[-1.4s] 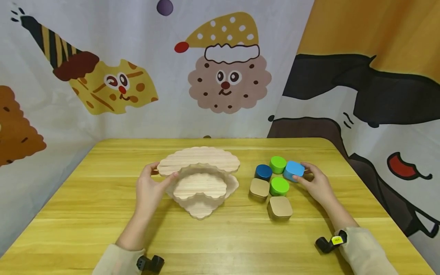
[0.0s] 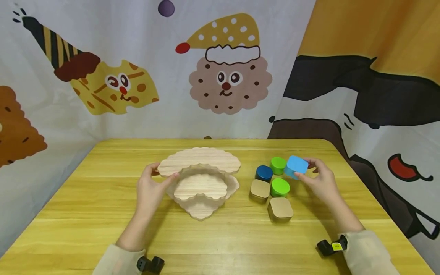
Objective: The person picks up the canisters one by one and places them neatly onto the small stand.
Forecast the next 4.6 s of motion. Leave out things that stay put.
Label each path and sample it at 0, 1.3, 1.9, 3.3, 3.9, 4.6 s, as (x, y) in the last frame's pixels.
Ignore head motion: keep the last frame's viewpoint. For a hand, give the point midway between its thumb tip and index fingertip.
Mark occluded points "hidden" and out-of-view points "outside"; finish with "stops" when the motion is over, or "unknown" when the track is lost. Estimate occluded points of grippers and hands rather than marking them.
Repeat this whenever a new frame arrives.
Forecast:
light blue square canister: (296, 167) (255, 157) (222, 150) (170, 154) (167, 159) (167, 162)
right hand: (302, 167) (260, 156) (227, 150) (173, 153) (169, 157) (168, 159)

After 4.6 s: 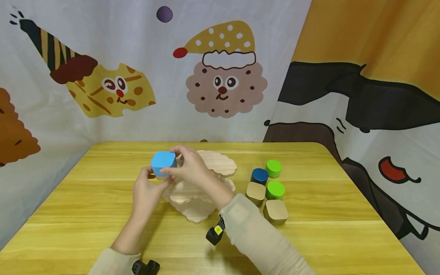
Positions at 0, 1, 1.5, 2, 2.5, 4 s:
right hand: (165, 161) (206, 162) (247, 163) (271, 160) (277, 159) (276, 165)

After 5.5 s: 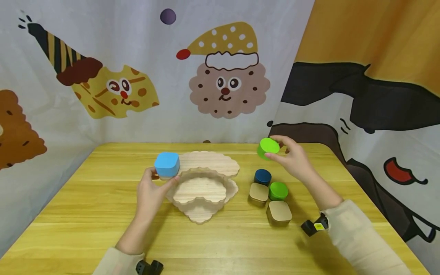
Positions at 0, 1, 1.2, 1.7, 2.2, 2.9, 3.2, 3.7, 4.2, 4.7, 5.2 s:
green round canister: (268, 148) (228, 145) (219, 146) (204, 149) (194, 151) (190, 155) stops
right hand: (269, 146) (227, 143) (218, 144) (202, 148) (193, 149) (188, 152) (188, 153) (191, 150) (207, 152) (236, 165) (261, 184)

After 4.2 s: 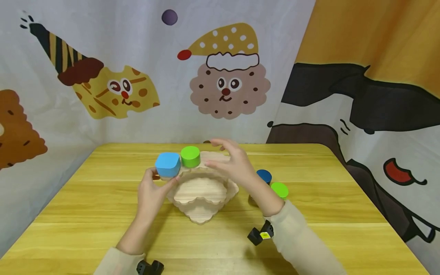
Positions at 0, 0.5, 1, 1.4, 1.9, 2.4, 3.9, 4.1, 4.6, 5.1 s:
gold square canister: (277, 213) (277, 213) (277, 213) (277, 213) (277, 213) (280, 214) (279, 203) (277, 198) (266, 186) (252, 173)
right hand: (208, 152) (237, 165) (262, 184) (275, 197) (280, 207) (280, 212) (279, 202) (277, 197) (265, 183) (250, 170)

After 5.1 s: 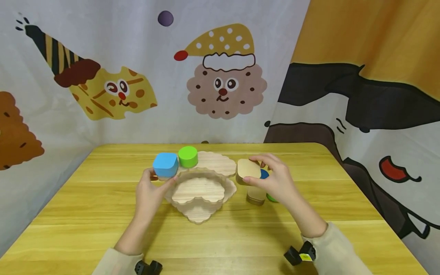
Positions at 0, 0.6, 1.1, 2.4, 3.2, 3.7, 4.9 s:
gold square canister: (248, 172) (229, 157) (216, 151) (208, 154) stops
right hand: (247, 169) (228, 155) (215, 147) (206, 150) (209, 149) (229, 154) (278, 183)

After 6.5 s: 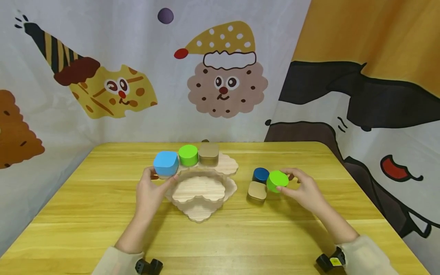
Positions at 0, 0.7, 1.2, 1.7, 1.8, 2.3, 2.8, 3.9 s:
green round canister: (277, 181) (262, 166) (246, 158) (233, 154) (232, 154) (230, 158) stops
right hand: (281, 180) (264, 164) (248, 156) (235, 152) (234, 152) (230, 156) (230, 156) (256, 182)

